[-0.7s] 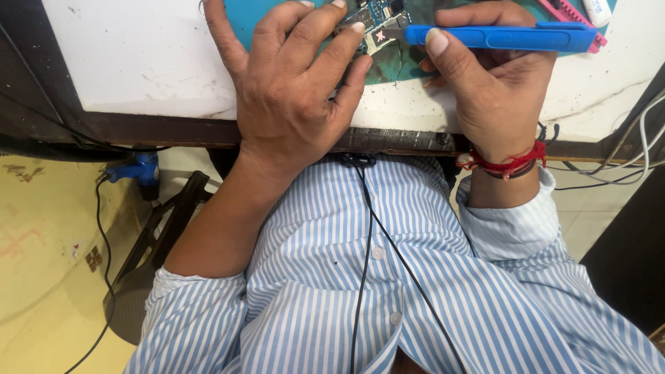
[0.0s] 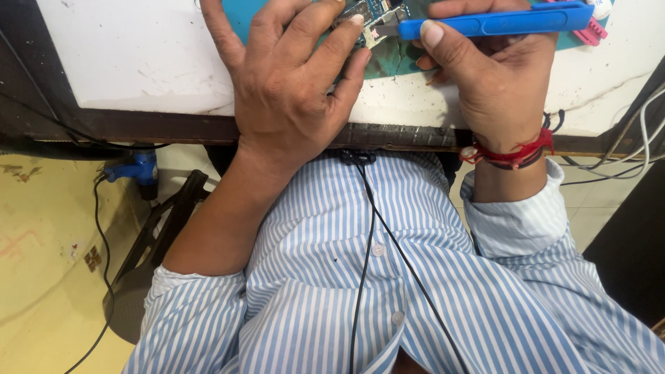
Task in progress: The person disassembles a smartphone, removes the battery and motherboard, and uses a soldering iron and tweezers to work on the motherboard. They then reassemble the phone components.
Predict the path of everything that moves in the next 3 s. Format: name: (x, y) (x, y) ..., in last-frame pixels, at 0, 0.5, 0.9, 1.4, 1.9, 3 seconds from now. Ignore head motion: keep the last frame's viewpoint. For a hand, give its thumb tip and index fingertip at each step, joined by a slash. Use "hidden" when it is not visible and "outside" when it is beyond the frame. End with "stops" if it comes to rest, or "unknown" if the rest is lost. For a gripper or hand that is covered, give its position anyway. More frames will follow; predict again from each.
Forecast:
blue utility knife: (488, 23) (458, 112) (549, 78) (388, 94) (388, 97) (436, 63)
blue smartphone motherboard: (374, 16) (373, 14) (373, 14) (372, 8) (373, 8) (382, 30)
left hand: (349, 58)/(349, 27) (361, 110)/(367, 58) (339, 72)/(334, 28) (336, 67)/(340, 24) (336, 66)/(341, 23) (312, 31)/outside
right hand: (437, 28)/(444, 13) (412, 114)/(420, 88) (486, 59)/(473, 62) (403, 91)/(383, 60) (401, 87)/(383, 60) (437, 65)/(445, 25)

